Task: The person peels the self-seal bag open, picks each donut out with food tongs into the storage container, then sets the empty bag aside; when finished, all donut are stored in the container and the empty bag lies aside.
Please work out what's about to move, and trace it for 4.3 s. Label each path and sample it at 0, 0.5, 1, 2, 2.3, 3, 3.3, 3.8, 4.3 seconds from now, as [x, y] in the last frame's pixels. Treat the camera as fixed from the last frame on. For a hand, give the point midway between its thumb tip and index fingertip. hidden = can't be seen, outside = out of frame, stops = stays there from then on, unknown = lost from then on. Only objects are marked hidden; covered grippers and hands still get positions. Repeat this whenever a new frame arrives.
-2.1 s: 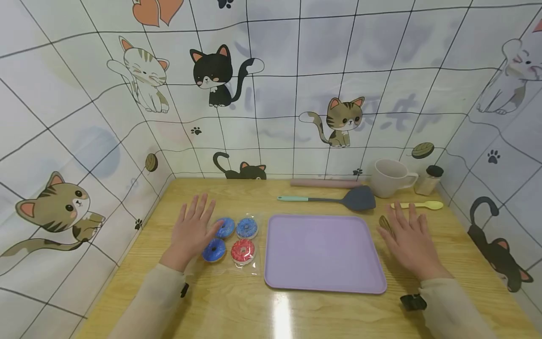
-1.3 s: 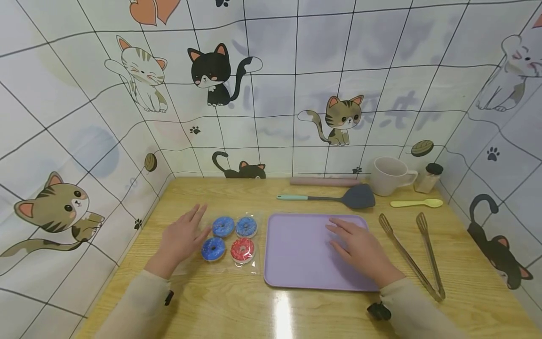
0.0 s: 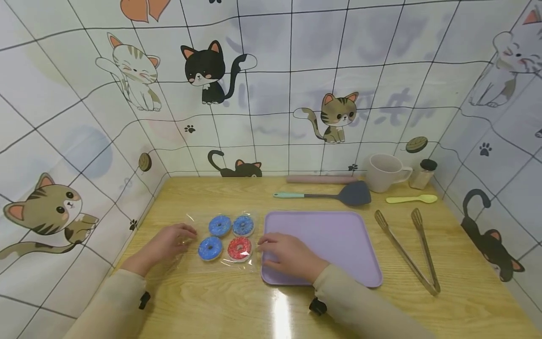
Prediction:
right hand: [263, 257] [252, 267] [248, 271] [252, 268] [254, 267] [264, 266] [266, 265] [259, 248] [251, 245]

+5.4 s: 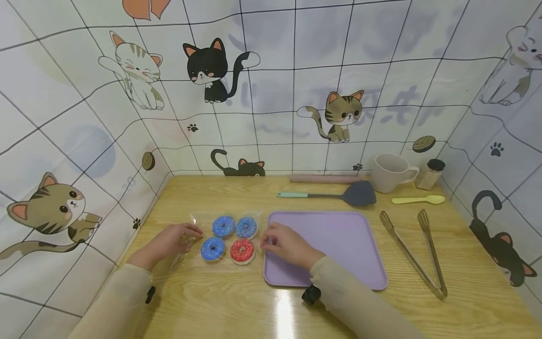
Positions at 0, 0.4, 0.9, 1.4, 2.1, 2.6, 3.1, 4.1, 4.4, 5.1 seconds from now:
right hand: [266, 249] [271, 251] [273, 251] [270, 242] [259, 236] [261, 236] [267, 236] [272, 234] [266, 229] [267, 229]

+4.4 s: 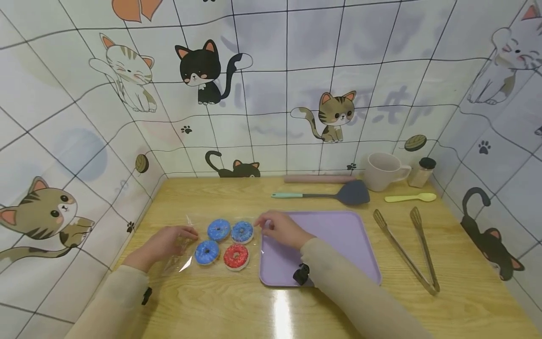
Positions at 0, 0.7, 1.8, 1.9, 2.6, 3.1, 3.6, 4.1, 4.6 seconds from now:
left hand: [194, 246] [194, 245] [195, 244] [197, 243] [215, 235] [215, 235] [214, 231] [211, 226] [210, 226]
right hand: [261, 230] [263, 229] [264, 239] [263, 245] [265, 251] [264, 251] [265, 251] [266, 252] [297, 242]

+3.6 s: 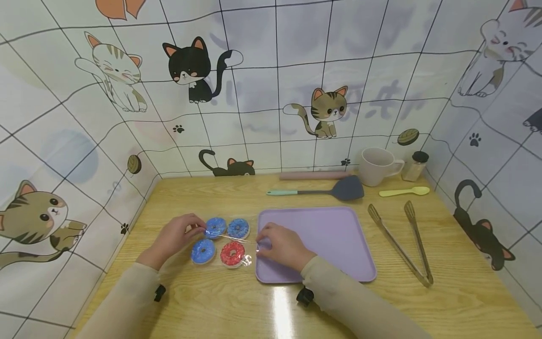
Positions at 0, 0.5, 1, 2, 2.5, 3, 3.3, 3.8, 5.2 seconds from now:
metal food tongs: [407, 244] [407, 244] [407, 244] [407, 244] [407, 243] [407, 243] [407, 242] [405, 235] [299, 228]
right hand: [260, 249] [261, 250] [292, 239] [392, 232] [412, 233] [413, 241] [415, 241] [413, 238] [306, 233]

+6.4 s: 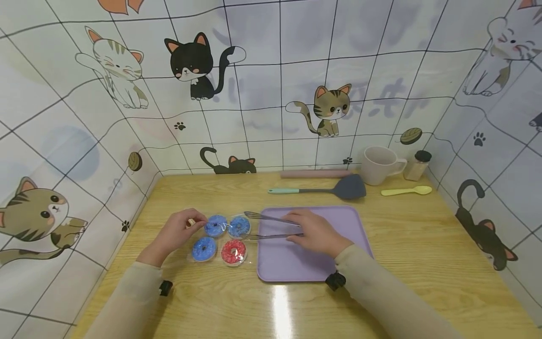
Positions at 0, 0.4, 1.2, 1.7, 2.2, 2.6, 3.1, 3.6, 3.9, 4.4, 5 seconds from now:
metal food tongs: [284, 228] [280, 228] [298, 230] [328, 232] [357, 233] [375, 234] [379, 237] [376, 236] [364, 236] [336, 235] [299, 230]
blue donut with dark sprinkles: [239, 226] [239, 226] [253, 224] [282, 220] [314, 216] [333, 215] stops
right hand: [286, 230] [284, 230] [303, 233] [334, 235] [364, 236] [382, 237] [387, 240] [386, 241] [373, 240] [345, 239] [306, 233]

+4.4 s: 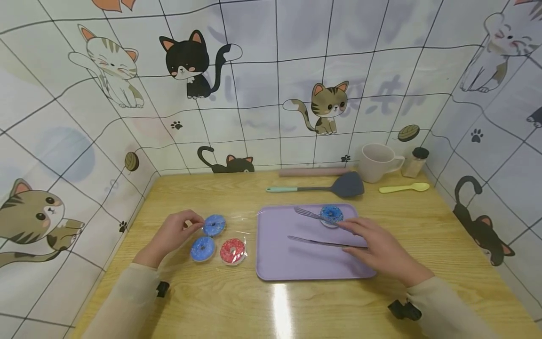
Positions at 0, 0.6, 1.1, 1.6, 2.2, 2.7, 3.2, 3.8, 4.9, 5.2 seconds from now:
metal food tongs: [335, 234] [298, 228] [284, 235] [279, 243] [274, 246] [282, 240] [304, 236] [332, 231] stops
red sprinkled donut: [233, 250] [233, 250] [233, 250] [233, 250] [227, 256] [235, 245] [257, 234] [289, 218] stops
right hand: [344, 237] [305, 232] [291, 236] [288, 243] [280, 247] [288, 242] [313, 239] [340, 234] stops

